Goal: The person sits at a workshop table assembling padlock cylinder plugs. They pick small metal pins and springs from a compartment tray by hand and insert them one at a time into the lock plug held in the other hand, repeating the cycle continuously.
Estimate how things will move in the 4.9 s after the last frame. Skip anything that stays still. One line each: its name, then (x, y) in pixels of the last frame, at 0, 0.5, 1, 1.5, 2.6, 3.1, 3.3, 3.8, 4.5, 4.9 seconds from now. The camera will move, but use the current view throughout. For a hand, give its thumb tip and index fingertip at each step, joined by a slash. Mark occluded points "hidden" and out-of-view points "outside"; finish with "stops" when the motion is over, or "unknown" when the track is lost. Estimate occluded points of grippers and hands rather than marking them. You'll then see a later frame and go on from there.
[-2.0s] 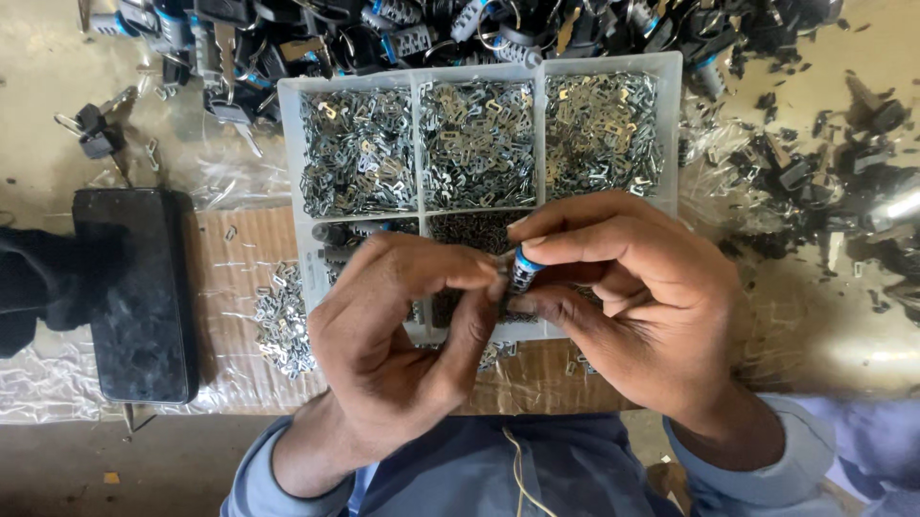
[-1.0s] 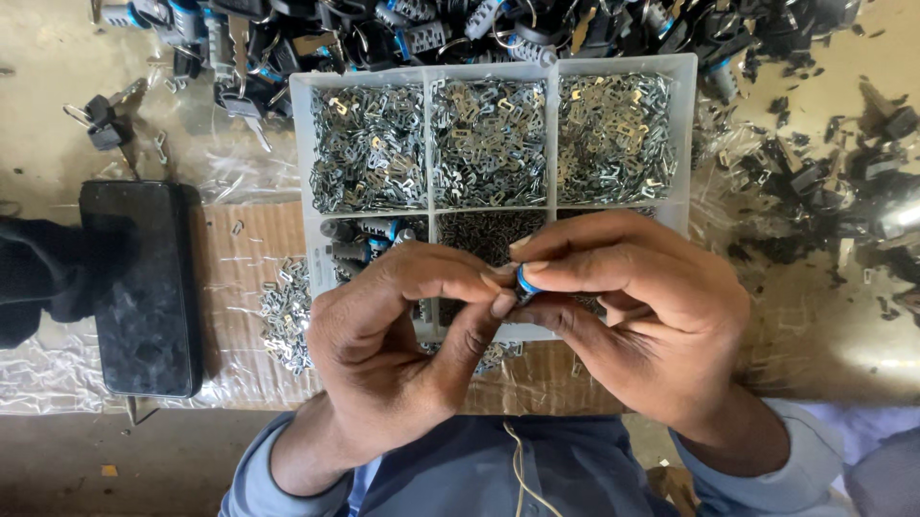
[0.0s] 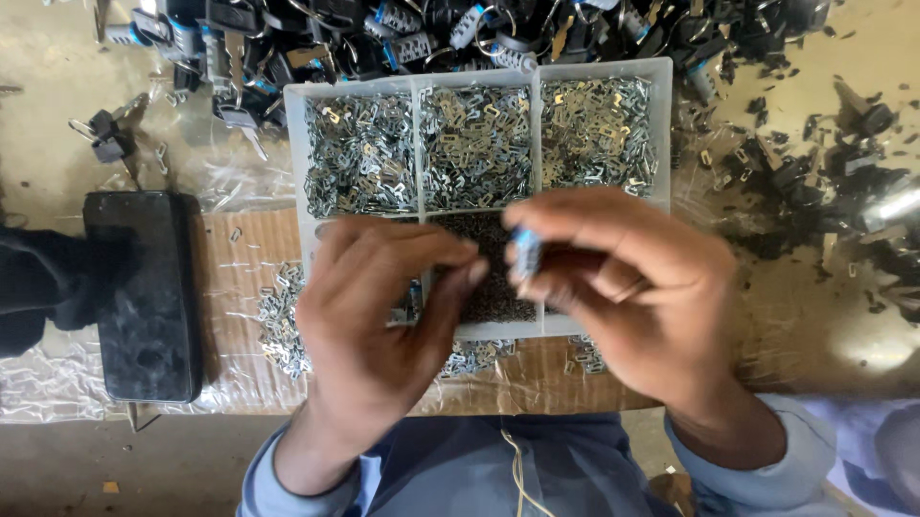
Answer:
grey lock plug with blue ring: (526, 253) (523, 259) (505, 283) (537, 240) (525, 261) (525, 260) (524, 265) (513, 279) (492, 320) (616, 402)
left hand: (486, 269)/(473, 251) (489, 279)/(473, 254) (499, 291)/(469, 261) (502, 269)/(489, 254) (494, 276)/(485, 264) (483, 286)/(468, 272) (487, 288)/(471, 276) (478, 296)/(461, 282) (474, 331)/(455, 284) (448, 311)/(447, 284)
right hand: (527, 274)/(530, 229) (530, 273)/(538, 222) (524, 279)/(520, 261) (538, 263)/(552, 208) (530, 270)/(537, 231) (532, 266)/(545, 235) (535, 272)/(542, 241) (512, 298)/(530, 262) (493, 338)/(507, 311) (626, 426)/(650, 380)

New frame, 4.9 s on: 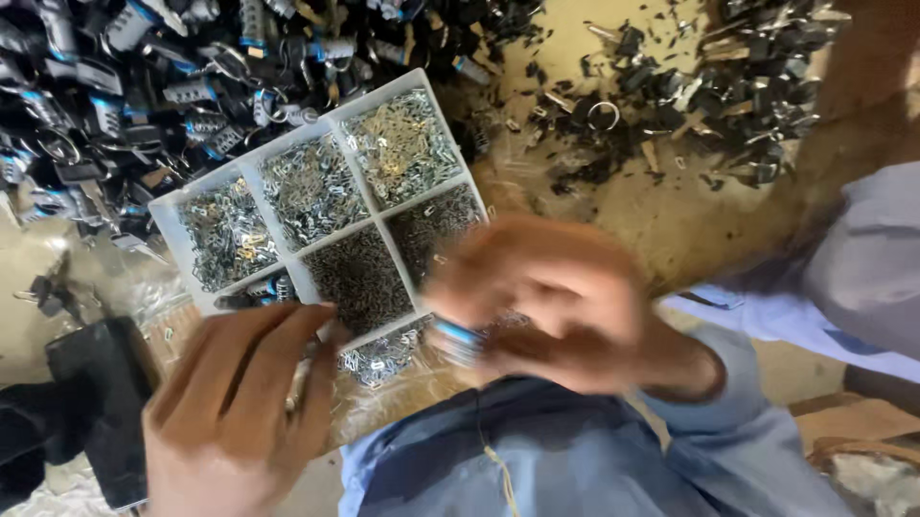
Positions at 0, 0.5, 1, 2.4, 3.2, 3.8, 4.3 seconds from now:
grey lock plug with blue ring: (456, 342) (586, 433) (559, 409) (629, 318) (482, 419) (434, 487) (449, 439)
left hand: (333, 325)/(314, 303) (571, 53)/(571, 49) (559, 125)/(563, 123) (460, 405)/(457, 370) (384, 451)/(391, 420) (419, 477)/(396, 450) (366, 437)/(308, 396)
right hand: (479, 359)/(470, 313) (582, 450)/(590, 410) (562, 434)/(564, 396) (628, 349)/(649, 293) (487, 449)/(478, 397) (449, 504)/(420, 456) (460, 464)/(438, 416)

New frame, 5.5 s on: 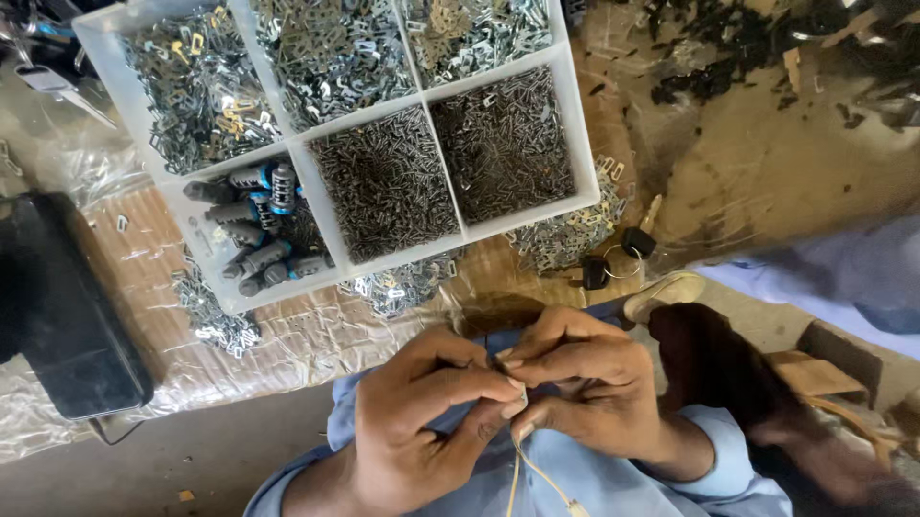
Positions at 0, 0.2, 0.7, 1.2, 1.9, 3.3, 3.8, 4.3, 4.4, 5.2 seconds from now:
grey lock plug with blue ring: (519, 395) (513, 398) (582, 383) (548, 363) (536, 371) (514, 379) (490, 376) (480, 383) (481, 383) (513, 386)
left hand: (504, 403)/(502, 391) (507, 405)/(490, 390) (529, 357)/(526, 316) (472, 352)/(467, 344) (517, 387)/(511, 376) (435, 358)/(442, 320) (397, 371)/(389, 358) (451, 406)/(447, 393) (452, 411)/(444, 392) (434, 366)/(434, 354)
right hand: (518, 431)/(509, 374) (518, 427)/(509, 382) (577, 419)/(579, 360) (547, 396)/(551, 338) (538, 401)/(536, 343) (516, 411)/(511, 351) (492, 407)/(490, 343) (484, 415)/(482, 364) (481, 414)/(481, 366) (512, 411)/(517, 362)

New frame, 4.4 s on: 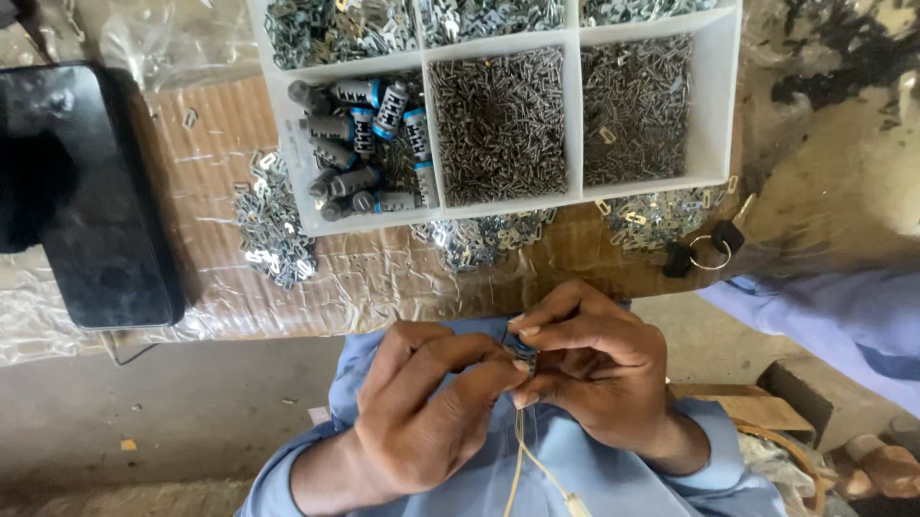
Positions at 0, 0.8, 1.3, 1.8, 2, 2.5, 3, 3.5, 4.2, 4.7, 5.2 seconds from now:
grey lock plug with blue ring: (525, 359) (556, 367) (640, 342) (649, 351) (650, 361) (653, 399) (618, 398) (566, 354) (578, 371) (619, 361) (611, 368)
left hand: (506, 380)/(511, 358) (478, 335)/(488, 322) (457, 354)/(461, 337) (431, 303)/(443, 272) (435, 302)/(446, 269) (450, 267)/(460, 244) (439, 197)/(446, 178) (450, 377)/(457, 369) (561, 370)/(559, 335) (572, 311)/(565, 244) (565, 299)/(555, 233)
right hand: (520, 391)/(529, 341) (549, 392)/(565, 344) (626, 370)/(652, 319) (636, 378)/(665, 330) (634, 388)/(668, 344) (628, 422)/(666, 386) (599, 416)/(628, 378) (558, 381)/(572, 325) (581, 405)/(589, 351) (608, 394)/(632, 345) (604, 401)/(623, 347)

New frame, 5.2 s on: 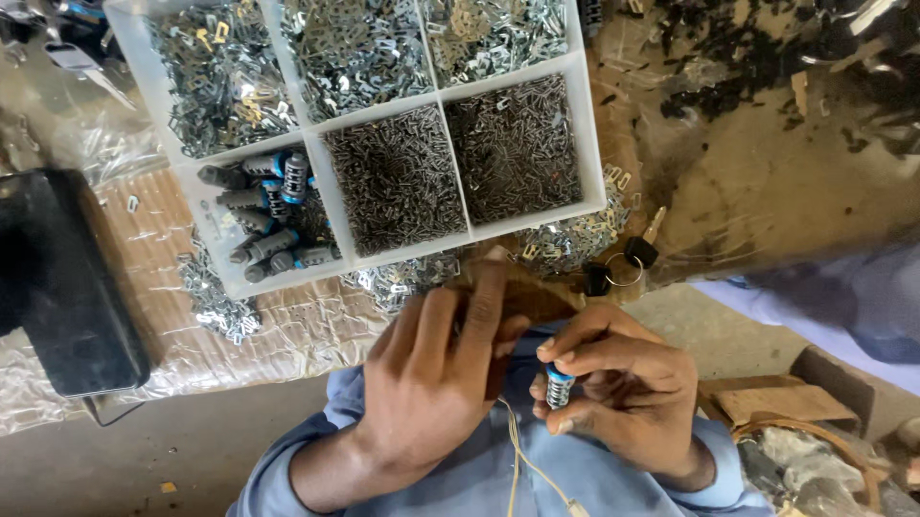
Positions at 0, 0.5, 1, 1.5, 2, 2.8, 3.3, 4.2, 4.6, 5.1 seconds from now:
grey lock plug with blue ring: (558, 388) (537, 376) (522, 389) (539, 378) (711, 283) (422, 327) hidden hidden hidden hidden
black-headed keys on a ring: (621, 267) (621, 267) (621, 267) (621, 267) (621, 267) (296, 360) hidden hidden hidden hidden
left hand: (509, 323)/(487, 262) (500, 391)/(491, 379) (502, 404)/(501, 392) (535, 421)/(534, 396) (560, 290)/(579, 251) (407, 332)/(358, 332) (278, 173)/(267, 132) (405, 192)/(394, 175) (393, 195)/(389, 167) (407, 184)/(403, 159)
right hand: (556, 421)/(565, 366) (531, 413)/(541, 353) (523, 419)/(524, 359) (539, 413)/(537, 355) (729, 294)/(725, 262) (442, 329)/(419, 307) (515, 271)/(516, 220) (458, 202)/(458, 114) (457, 200)/(457, 121) (461, 189)/(457, 117)

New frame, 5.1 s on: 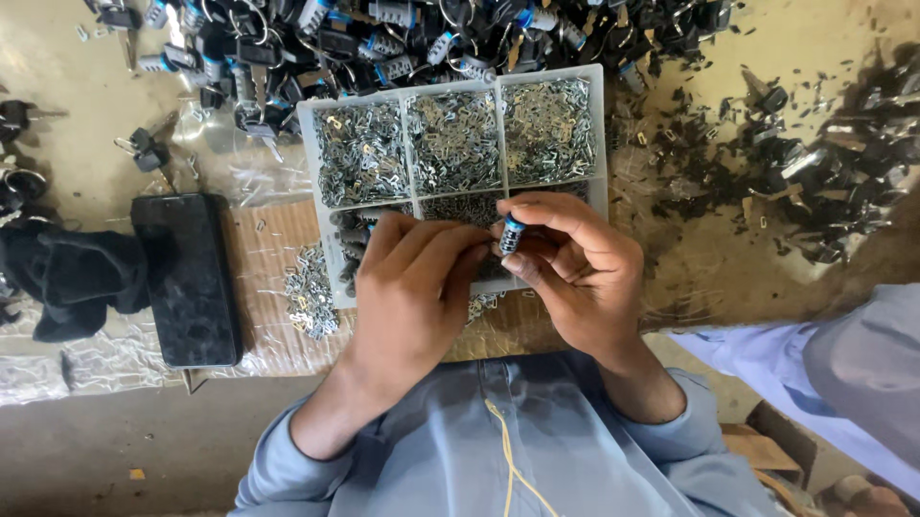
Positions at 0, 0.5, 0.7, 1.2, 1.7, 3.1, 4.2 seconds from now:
left hand: (474, 247)/(476, 232) (471, 248)/(474, 235) (472, 252)/(471, 234) (484, 254)/(468, 249) (478, 239)/(475, 229) stops
right hand: (511, 254)/(518, 208) (509, 256)/(519, 206) (508, 260)/(514, 214) (503, 264)/(508, 234) (512, 250)/(524, 202) (508, 256)/(509, 226) (504, 251)/(513, 206)

